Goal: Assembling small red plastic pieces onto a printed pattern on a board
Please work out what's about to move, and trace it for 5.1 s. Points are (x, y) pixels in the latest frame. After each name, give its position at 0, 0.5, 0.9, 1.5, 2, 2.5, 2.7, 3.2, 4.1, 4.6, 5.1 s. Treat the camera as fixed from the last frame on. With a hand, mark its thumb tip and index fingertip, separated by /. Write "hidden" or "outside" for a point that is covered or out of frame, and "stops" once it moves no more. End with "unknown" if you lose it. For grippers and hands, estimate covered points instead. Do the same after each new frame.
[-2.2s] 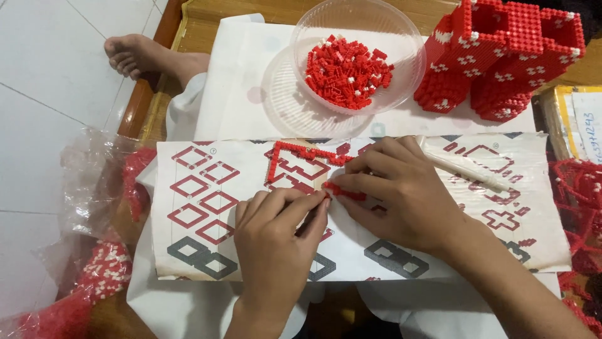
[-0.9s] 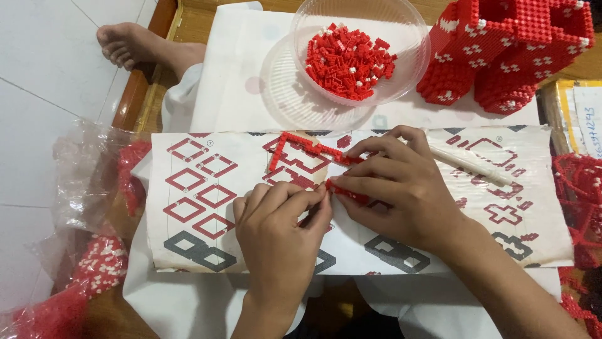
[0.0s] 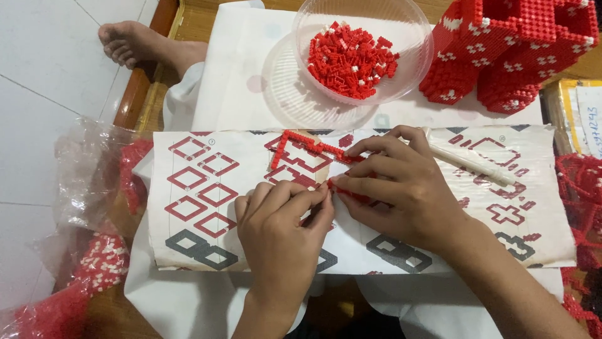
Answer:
small red brick: hidden hidden hidden hidden hidden hidden hidden hidden (354, 68) (342, 128) (328, 192)
left hand: (325, 186)/(326, 198) (325, 186)/(324, 199) (325, 187)/(325, 200) (324, 186)/(325, 197) (325, 184)/(326, 198) (317, 199)/(319, 186) (280, 165)/(278, 138) (272, 151)/(279, 135) (271, 153)/(273, 134) (260, 151)/(261, 125) (322, 198)/(324, 179)
right hand: (335, 192)/(336, 188) (335, 190)/(335, 186) (337, 190)/(335, 186) (332, 188)/(336, 188) (330, 186)/(333, 188) (335, 184)/(343, 190) (340, 180)/(339, 179) (336, 177)/(343, 182) (368, 67)/(353, 65) (354, 79)/(351, 76) (345, 189)/(341, 166)

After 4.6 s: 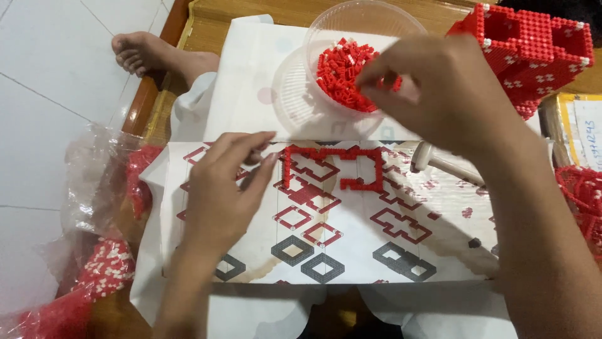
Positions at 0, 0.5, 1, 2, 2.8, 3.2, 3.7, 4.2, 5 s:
red brick outline assembly: (333, 156) (334, 157) (334, 157) (332, 157) (331, 158) (332, 157) (341, 164) (362, 180) (367, 195)
small red brick: (352, 139) (338, 200) (343, 191) (342, 192) (342, 192) (341, 188) (329, 195) (332, 193) (333, 193)
left hand: (274, 160)/(275, 135) (332, 206)/(335, 188) (336, 193)/(335, 194) (337, 193)/(339, 191) (336, 195)/(337, 193) (334, 197)/(338, 186) (323, 205)/(327, 185) (328, 202)/(333, 180) (313, 187)/(324, 181)
right hand: (365, 93)/(362, 90) (355, 198)/(351, 176) (352, 188)/(346, 182) (347, 186)/(351, 191) (346, 187)/(351, 191) (349, 187)/(350, 185) (340, 196)/(341, 193) (341, 204)/(341, 193) (340, 207)/(343, 193)

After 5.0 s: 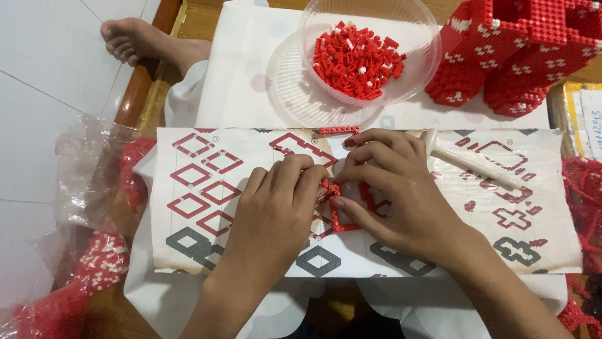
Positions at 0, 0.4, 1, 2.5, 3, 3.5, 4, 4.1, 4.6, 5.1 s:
red brick outline assembly: (364, 188) (367, 176) (362, 171) (363, 174) (334, 156) (331, 150) (328, 146) (329, 146) (329, 149) (333, 168)
small red brick: (328, 186) (331, 186) (323, 192) hidden (336, 191) (342, 185) hidden hidden hidden hidden
left hand: (307, 180)/(319, 174) (314, 181)/(322, 174) (316, 195)/(319, 182) (317, 192)/(321, 186) (309, 187)/(311, 171) (289, 152)/(297, 141) (286, 145)/(290, 136) (285, 145)/(289, 135) (288, 145)/(288, 135) (283, 148)/(283, 147)
right hand: (335, 201)/(339, 185) (341, 194)/(342, 185) (340, 192)/(333, 175) (339, 200)/(340, 198) (359, 188)/(345, 179) (352, 188)/(343, 170) (341, 183)/(337, 179) (338, 185)/(338, 181) (347, 184)/(346, 178) (362, 34)/(354, 29)

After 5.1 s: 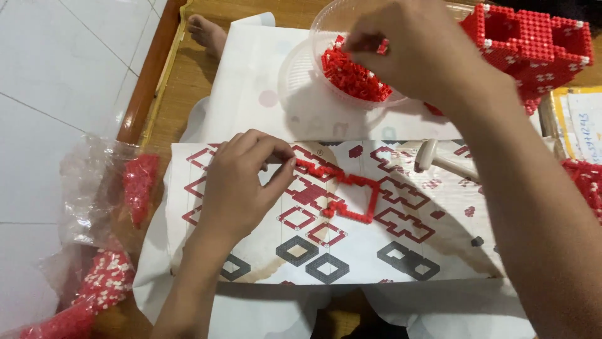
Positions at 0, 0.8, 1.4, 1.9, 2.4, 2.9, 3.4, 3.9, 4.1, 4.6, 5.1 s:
red brick outline assembly: (339, 179) (329, 162) (329, 157) (330, 160) (332, 163) stops
small red brick: hidden (342, 153) (316, 195) (322, 203) (337, 199) (338, 197) (338, 198) (340, 199) (338, 199) (333, 200) (332, 200)
left hand: (290, 162)/(289, 161) (291, 161)/(284, 158) (317, 211)/(315, 201) (317, 211)/(317, 206) (318, 202)/(329, 191) (324, 199)/(331, 192) (325, 200)/(332, 194) (319, 201)/(329, 197) (320, 195)/(329, 197) (316, 210)/(333, 178) (294, 172)/(298, 156)
right hand: (360, 52)/(352, 47) (350, 150)/(342, 142) (331, 206)/(326, 200) (346, 201)/(341, 187) (346, 203)/(344, 184) (345, 202)/(345, 186) (346, 203)/(346, 186) (346, 202)/(345, 185) (345, 204)/(344, 188) (346, 204)/(346, 190) (389, 105)/(390, 98)

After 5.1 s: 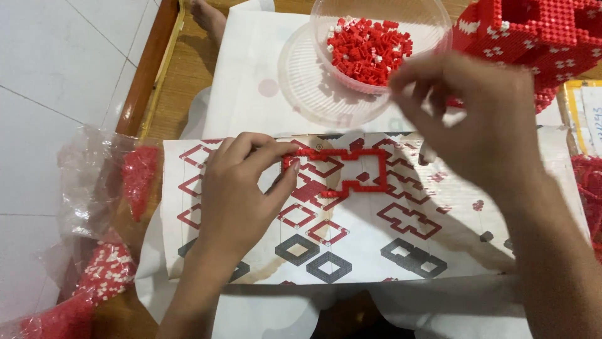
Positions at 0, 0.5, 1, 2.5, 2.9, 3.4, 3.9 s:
small red brick: hidden hidden hidden (366, 44) (375, 25) hidden hidden
left hand: (292, 165)/(296, 147) (296, 155)/(296, 149) (297, 161)/(297, 156) (362, 62)/(356, 52) (384, 25)/(371, 43) (353, 35)/(354, 11) (296, 161)/(295, 146)
right hand: (393, 93)/(394, 85) (386, 29)/(375, 21) (395, 15)/(369, 17) (381, 40)/(380, 37) (381, 30)/(377, 19) (393, 82)/(391, 79) (381, 216)/(378, 205)

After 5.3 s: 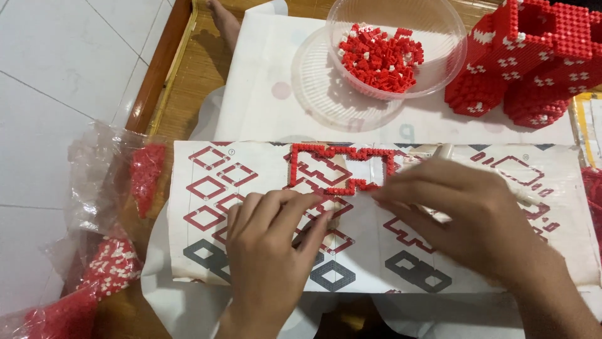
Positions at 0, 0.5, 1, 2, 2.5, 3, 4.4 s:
red brick outline assembly: (342, 156) (328, 157) (347, 168) (371, 202) stops
left hand: (326, 210)/(319, 198) (326, 206)/(314, 188) (322, 212)/(342, 203) (354, 228)/(347, 196) (352, 226)/(349, 192) (352, 224)/(344, 191) (355, 223)/(343, 197)
right hand: (387, 206)/(379, 198) (349, 176)/(325, 172) (360, 194)/(349, 184) (361, 196)/(357, 189) (363, 199)/(359, 196) (366, 191)/(358, 183) (359, 184)/(353, 182)

